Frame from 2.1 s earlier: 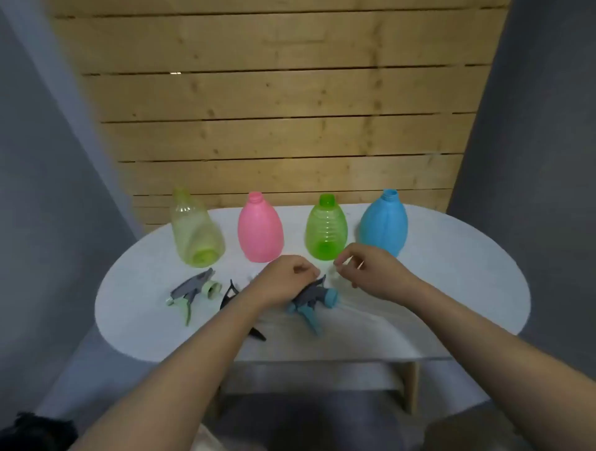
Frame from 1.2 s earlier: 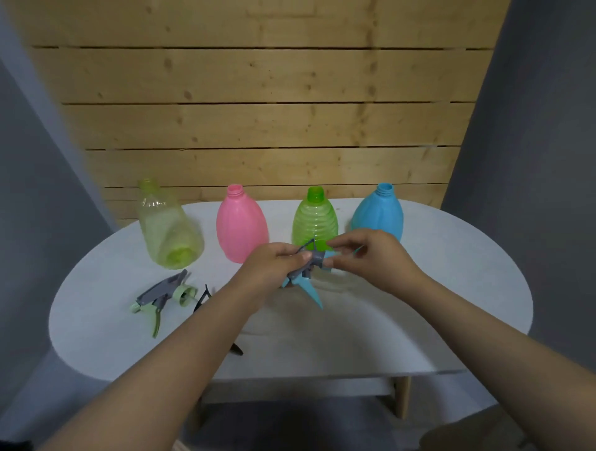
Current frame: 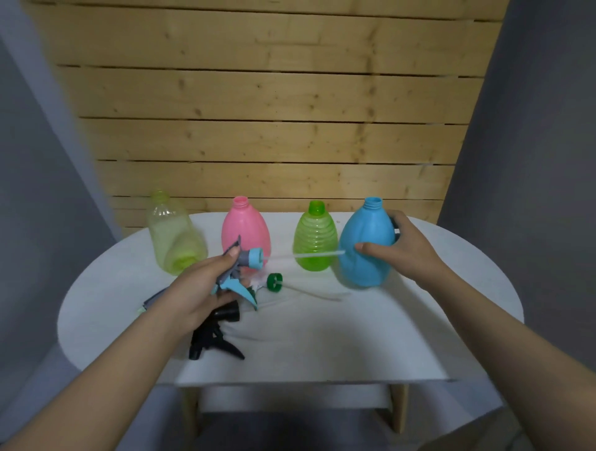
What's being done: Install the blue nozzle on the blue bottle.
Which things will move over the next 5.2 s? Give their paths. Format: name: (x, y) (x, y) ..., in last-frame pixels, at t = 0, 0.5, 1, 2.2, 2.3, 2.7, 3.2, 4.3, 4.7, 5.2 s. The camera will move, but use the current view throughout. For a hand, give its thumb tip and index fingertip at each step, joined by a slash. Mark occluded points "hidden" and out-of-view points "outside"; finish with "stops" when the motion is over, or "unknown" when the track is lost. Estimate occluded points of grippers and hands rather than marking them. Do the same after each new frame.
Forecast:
blue bottle: (366, 245) (351, 271) (343, 274) (310, 271) (308, 268) (310, 276) (302, 275) (310, 275) (310, 270) (317, 273)
blue and grey spray nozzle: (233, 270) (221, 268) (227, 268) (233, 298) (231, 295) (233, 290) (228, 287) (233, 286) (233, 280) (238, 275)
left hand: (240, 248)/(255, 258) (221, 244)/(235, 248) (232, 242)/(245, 248) (263, 268)/(259, 273) (261, 265)/(260, 268) (266, 290)/(262, 269) (258, 286)/(255, 266) (265, 283)/(263, 266) (262, 280)/(258, 264) (265, 279)/(264, 259)
right hand: (356, 243)/(374, 213) (343, 291)/(339, 241) (339, 297)/(325, 238) (338, 280)/(328, 235) (341, 276)/(331, 237) (339, 234)/(318, 260) (333, 264)/(321, 246) (336, 251)/(324, 250) (333, 254)/(321, 257) (336, 248)/(322, 258)

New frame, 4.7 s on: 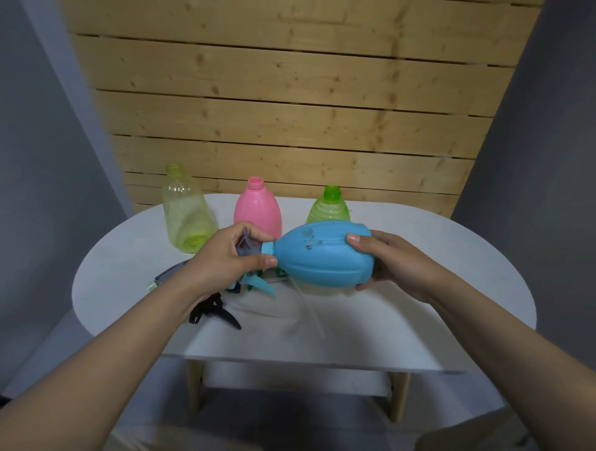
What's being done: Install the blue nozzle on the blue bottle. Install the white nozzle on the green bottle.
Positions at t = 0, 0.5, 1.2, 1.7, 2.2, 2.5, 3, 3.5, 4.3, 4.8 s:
blue bottle: (324, 254) (331, 257) (369, 263) (397, 237) (395, 229) (394, 228) (394, 221) stops
blue and grey spray nozzle: (247, 259) (252, 253) (309, 213) (398, 176) stops
green ribbed bottle: (329, 210) (329, 210) (329, 210) (329, 210) (329, 210) (329, 210) (329, 210) (342, 227) (349, 267) (361, 273)
left hand: (275, 261)/(272, 244) (278, 260)/(278, 240) (328, 227)/(315, 198) (366, 229)/(373, 216) (383, 235)/(377, 216) (382, 236)/(377, 217) (340, 216)/(315, 190) (354, 217)/(335, 198) (294, 255)/(286, 240) (294, 269)/(290, 247)
right hand: (349, 239)/(335, 243) (352, 233)/(335, 243) (354, 269)/(356, 231) (392, 233)/(406, 209) (384, 232)/(398, 206) (387, 232)/(403, 204) (375, 232)/(378, 225) (347, 244)/(356, 209) (340, 270)/(349, 239) (353, 277)/(359, 243)

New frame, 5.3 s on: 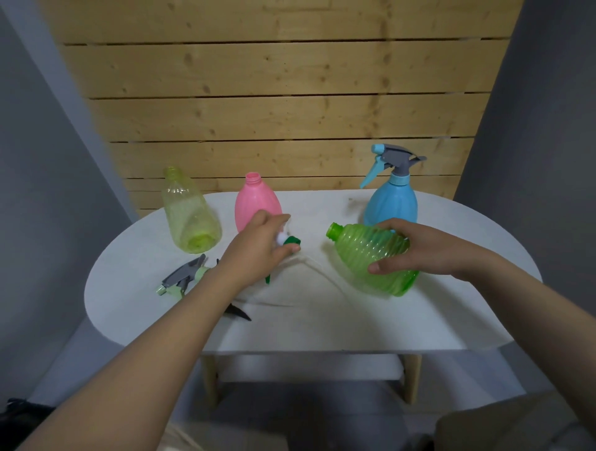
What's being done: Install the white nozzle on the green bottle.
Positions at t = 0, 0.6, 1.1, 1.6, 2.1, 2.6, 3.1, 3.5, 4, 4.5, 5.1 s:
green ribbed bottle: (373, 258) (378, 248) (373, 256) (368, 251) (360, 249) (344, 260) (347, 268) (350, 279) (343, 274) (326, 242) (323, 251)
white and green spray nozzle: (280, 243) (232, 225) (210, 240) (207, 233) (232, 237) (252, 247) (258, 260) (256, 267) (254, 265) (244, 258) (242, 262)
left hand: (299, 243)/(289, 209) (259, 218)/(240, 194) (237, 224)/(225, 220) (234, 215)/(218, 209) (260, 224)/(244, 211) (286, 246)/(277, 224) (297, 263)/(294, 242) (296, 274)/(297, 252) (289, 270)/(287, 251) (279, 259)/(270, 239) (275, 265)/(267, 246)
right hand: (368, 264)/(368, 228) (373, 263)/(372, 216) (372, 274)/(365, 224) (368, 269)/(361, 220) (360, 269)/(351, 217) (347, 278)/(325, 224) (349, 251)/(329, 248) (347, 248)/(336, 260) (336, 246)/(326, 252) (341, 239)/(334, 212) (333, 236)/(328, 216)

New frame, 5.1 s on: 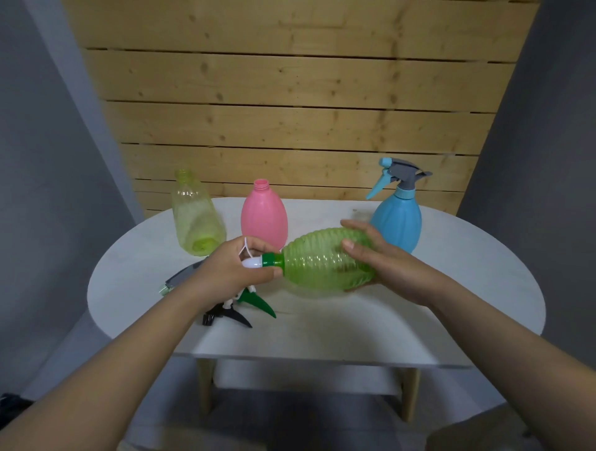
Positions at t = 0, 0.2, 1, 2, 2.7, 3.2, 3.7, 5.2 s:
green ribbed bottle: (329, 259) (323, 250) (328, 263) (324, 262) (322, 260) (326, 259) (321, 254) (350, 243)
white and green spray nozzle: (250, 266) (245, 262) (247, 267) (243, 267) (242, 267) (244, 263) (240, 261) (304, 178)
left hand: (280, 271)/(273, 252) (277, 264)/(269, 244) (278, 275)/(274, 253) (275, 277)/(271, 251) (275, 276)/(268, 252) (277, 272)/(270, 248) (274, 274)/(267, 247) (301, 226)/(298, 217)
right hand: (339, 244)/(334, 225) (344, 268)/(337, 221) (350, 234)/(331, 244) (344, 235)/(336, 251) (345, 245)/(332, 241) (348, 232)/(329, 247) (345, 237)/(335, 239) (355, 253)/(350, 226)

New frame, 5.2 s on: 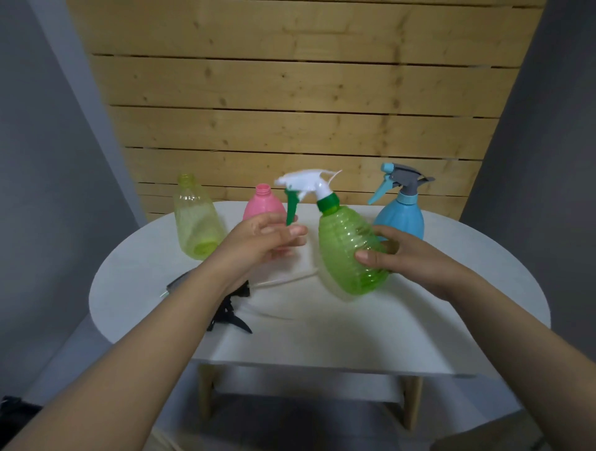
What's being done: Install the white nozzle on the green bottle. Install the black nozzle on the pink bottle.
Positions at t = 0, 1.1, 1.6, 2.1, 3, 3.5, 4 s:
green ribbed bottle: (351, 249) (331, 230) (328, 226) stops
white and green spray nozzle: (305, 183) (325, 178) stops
pink bottle: (264, 206) (264, 206) (270, 214) (269, 216) (318, 273) (341, 272) (367, 271)
black spray nozzle: (226, 310) (226, 310) (226, 310) (226, 310) (225, 299) (224, 277) (222, 270)
left hand: (302, 232)/(299, 222) (324, 229)/(309, 211) (282, 217)/(241, 188) (285, 219)/(253, 191) (251, 284)/(244, 269) (246, 273)/(242, 256) (241, 264)/(245, 249)
right hand: (356, 259)/(351, 232) (337, 240)/(353, 224) (315, 244)/(318, 238) (299, 242)/(308, 223) (315, 288)/(323, 234) (345, 291)/(341, 232) (375, 300)/(368, 233)

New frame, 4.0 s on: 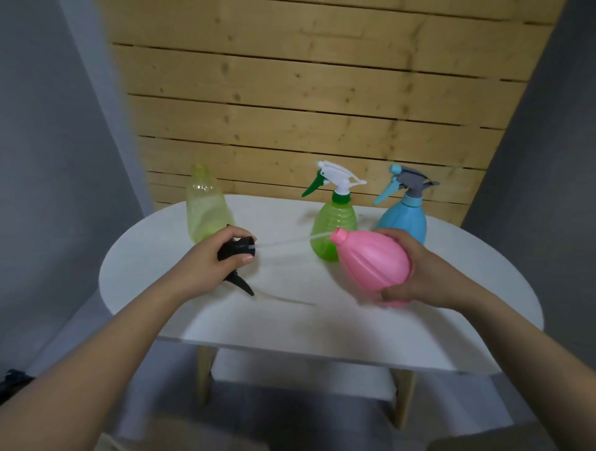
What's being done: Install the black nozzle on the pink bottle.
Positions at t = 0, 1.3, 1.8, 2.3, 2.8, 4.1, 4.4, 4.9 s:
pink bottle: (373, 264) (344, 288) (338, 280) (329, 274) (316, 259) (318, 269) (314, 260) (319, 257)
black spray nozzle: (231, 258) (266, 270) (254, 274) (248, 275) (240, 266) (241, 269) (238, 268) (240, 264)
left hand: (250, 253)/(255, 239) (301, 271)/(300, 257) (285, 274)/(288, 262) (286, 290)/(279, 262) (272, 273)/(267, 251) (272, 279)/(268, 255) (270, 271)/(269, 255) (275, 266)/(269, 252)
right hand: (377, 295)/(374, 231) (356, 313)/(327, 248) (342, 271)/(336, 242) (358, 239)/(333, 269) (348, 262)/(337, 243) (354, 244)/(333, 270) (340, 267)/(330, 240) (342, 250)/(334, 236)

